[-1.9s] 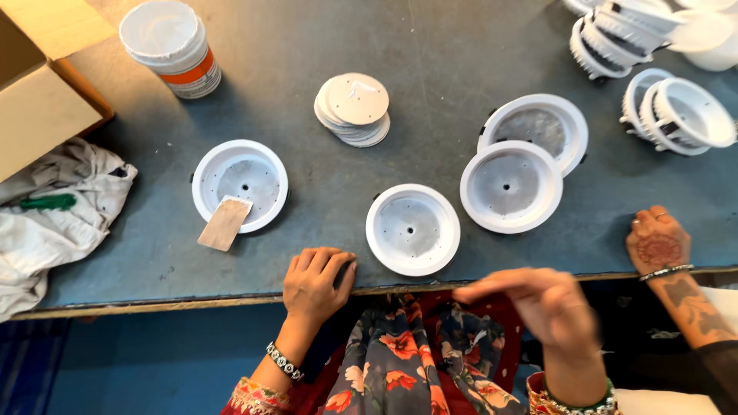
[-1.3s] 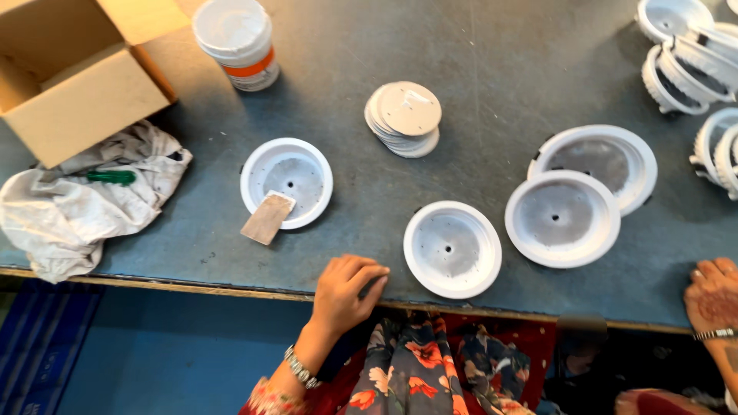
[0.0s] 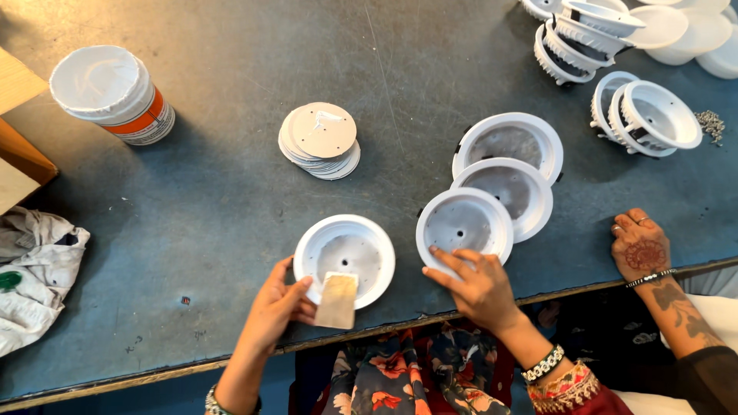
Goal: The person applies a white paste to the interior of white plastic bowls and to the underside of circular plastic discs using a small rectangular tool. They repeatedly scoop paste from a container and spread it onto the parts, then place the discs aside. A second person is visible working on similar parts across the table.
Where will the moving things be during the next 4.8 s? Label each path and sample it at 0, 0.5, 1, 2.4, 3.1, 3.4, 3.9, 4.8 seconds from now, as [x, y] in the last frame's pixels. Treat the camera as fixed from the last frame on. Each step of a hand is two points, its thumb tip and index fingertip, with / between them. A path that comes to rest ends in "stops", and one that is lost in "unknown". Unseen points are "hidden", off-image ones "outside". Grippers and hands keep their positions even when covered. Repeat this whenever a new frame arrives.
white round plastic bowl housing: [344, 262] [374, 256] [372, 258] [370, 250] stops
white round plastic bowl housing: [465, 234] [487, 234] [478, 234] stops
small rectangular metal scraper: [337, 300] [374, 294] [371, 297] [380, 277] [382, 282] stops
left hand: [309, 280]/[303, 258] [342, 288]/[331, 250] [340, 283]/[329, 251] [344, 265]/[325, 231] [341, 267]/[321, 232] [341, 268]/[320, 232] [339, 268]/[317, 235] [344, 272]/[319, 235]
right hand: [449, 279]/[427, 268] [444, 278]/[441, 268] [377, 333]/[378, 308] [392, 299]/[388, 288] [394, 295]/[390, 290] stops

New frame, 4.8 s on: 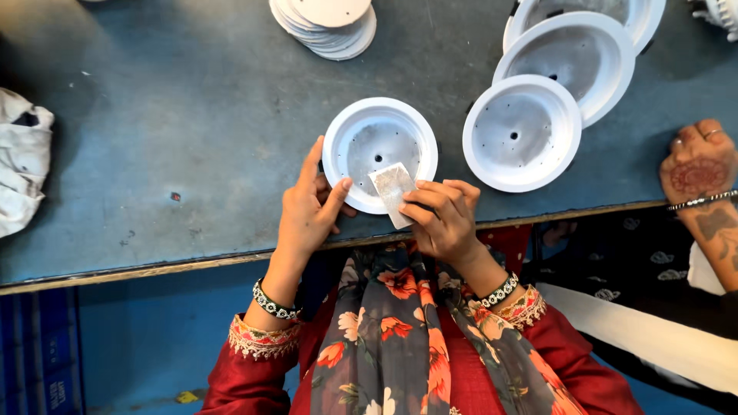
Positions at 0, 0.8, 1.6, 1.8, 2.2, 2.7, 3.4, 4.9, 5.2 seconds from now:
white round plastic bowl housing: [379, 156] [377, 158] [376, 158] [377, 157] [371, 162] [384, 164] [395, 167] stops
small rectangular metal scraper: [395, 194] [405, 200] [408, 166] [401, 164] [397, 172] [401, 165] [442, 167] [238, 142] [260, 138]
white paste tub with orange label: outside outside outside outside outside outside outside [248, 154] [248, 152]
left hand: [349, 181]/[318, 136] [348, 186]/[315, 143] [344, 183]/[314, 140] [343, 188]/[315, 145] [339, 186]/[313, 140] [354, 187]/[329, 143] outside [315, 191]/[237, 143] [315, 190]/[239, 141]
right hand: [410, 209]/[405, 206] [416, 212]/[411, 206] [418, 184]/[413, 177] [421, 179]/[410, 171] [412, 185]/[398, 175] [418, 177]/[406, 165] [448, 180]/[445, 163] [240, 146]/[224, 139] [270, 179]/[252, 187]

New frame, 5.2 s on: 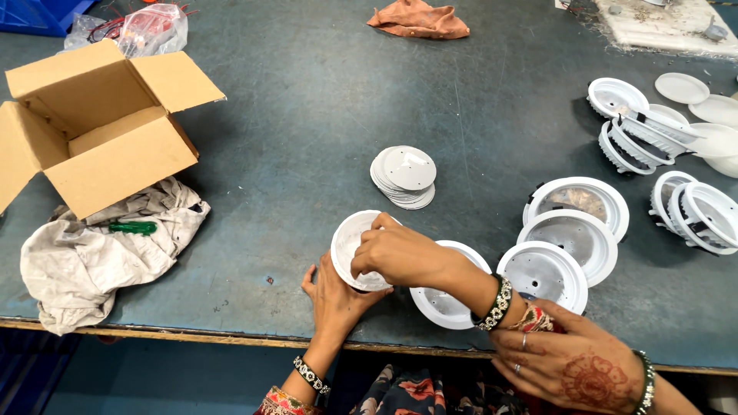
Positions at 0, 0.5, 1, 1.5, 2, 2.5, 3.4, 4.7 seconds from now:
white round plastic bowl housing: [450, 287] [450, 287] [450, 287] [450, 287] [448, 307] [451, 300] stops
small rectangular metal scraper: [376, 247] [399, 246] [427, 239] [490, 277] [485, 291] [454, 290] [449, 288] [439, 287]
white paste tub with orange label: [366, 255] [370, 257] [369, 253] [351, 230] stops
left hand: [391, 291]/[346, 247] [390, 295]/[342, 250] [389, 291]/[339, 249] [361, 276]/[313, 257] [432, 277]/[427, 275] [417, 273]/[423, 263] stops
right hand: [373, 275]/[360, 278] [412, 248]/[401, 243] [439, 240]/[429, 233] [505, 279]/[494, 271] [495, 291]/[485, 283] [467, 310]/[457, 291] [465, 306]/[454, 290] [458, 303]/[444, 287]

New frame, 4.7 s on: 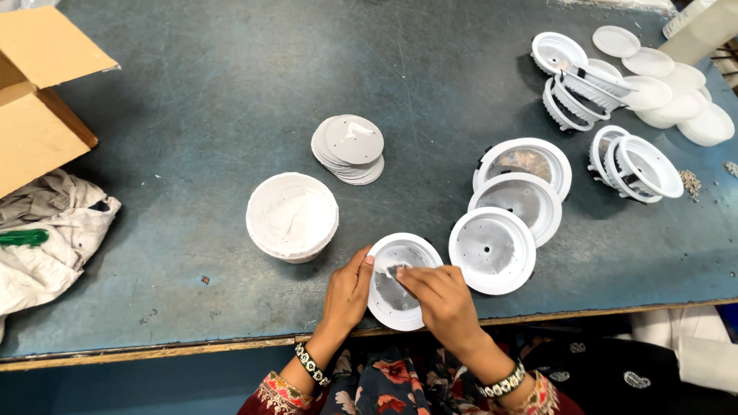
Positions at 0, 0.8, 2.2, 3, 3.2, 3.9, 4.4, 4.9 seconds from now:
small rectangular metal scraper: [394, 272] [407, 266] [415, 275] [419, 281] [430, 270] [423, 276] [427, 276] [436, 270]
left hand: [369, 257]/[375, 247] [367, 257]/[373, 248] [368, 258]/[376, 248] [366, 257]/[369, 248] [369, 298]/[364, 279] [390, 254]/[394, 241] [378, 258]/[373, 239] [397, 256]/[392, 248]
right hand: [415, 287]/[400, 272] [427, 281]/[414, 266] [434, 281]/[417, 275] [444, 297]/[431, 281] [445, 279]/[439, 267] [447, 290]/[428, 277] [451, 296]/[438, 278] [462, 284]/[447, 269]

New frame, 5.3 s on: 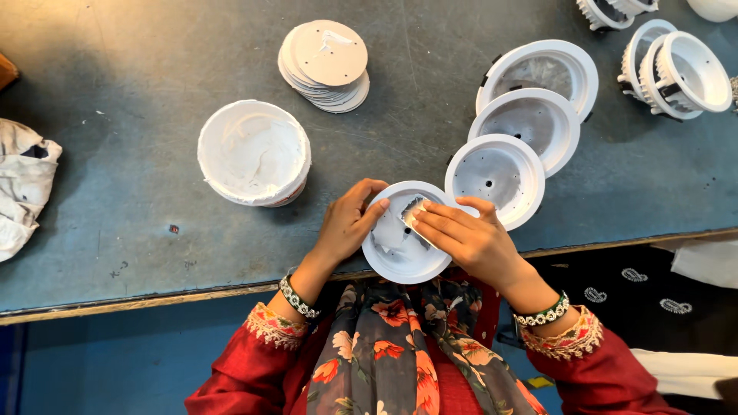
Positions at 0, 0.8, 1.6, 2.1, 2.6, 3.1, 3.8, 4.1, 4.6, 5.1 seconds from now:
white round plastic bowl housing: [409, 232] [406, 230] [403, 220] [406, 222] [406, 218] [409, 207] stops
small rectangular metal scraper: [417, 217] [425, 219] [423, 217] [404, 238] [419, 225] [448, 226] [452, 215] [448, 219] [464, 232] [489, 227]
thin white disc with paste smear: [329, 53] [329, 53] [329, 53] [329, 53] [329, 53] [329, 53] [329, 53] [333, 63] [312, 78] [347, 124]
left hand: [386, 201]/[385, 191] [382, 199]/[382, 191] [371, 194]/[371, 188] [373, 194]/[373, 188] [372, 192]/[370, 185] [401, 166]/[386, 136] [353, 154]/[333, 121] [367, 85]/[330, 6] [340, 98]/[357, 32] unknown
right hand: [432, 238]/[415, 222] [444, 245]/[427, 222] [436, 241]/[423, 220] [418, 265]/[402, 243] [442, 247]/[432, 227] [461, 233]/[456, 220] [463, 218]/[457, 205] [466, 223]/[459, 213] [479, 236]/[469, 226] [509, 226]/[505, 214]

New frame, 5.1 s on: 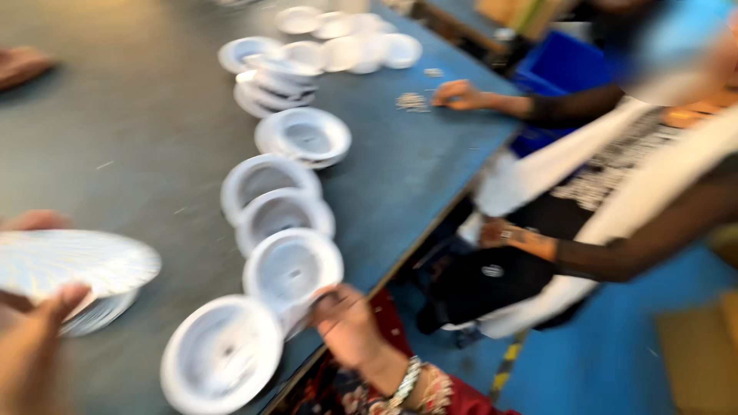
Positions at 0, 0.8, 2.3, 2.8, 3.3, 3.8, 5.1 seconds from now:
small rectangular metal scraper: [309, 315] [259, 305] [236, 308] [303, 278] [267, 400] outside [252, 401]
thin white disc with paste smear: [153, 300] [260, 367] [271, 403] [240, 409] [216, 411] outside outside
right hand: [324, 304]/[316, 295] [279, 303]/[275, 291] [247, 292]/[240, 293] [325, 272]/[313, 264] [307, 403]/[286, 393] outside outside/[262, 413]

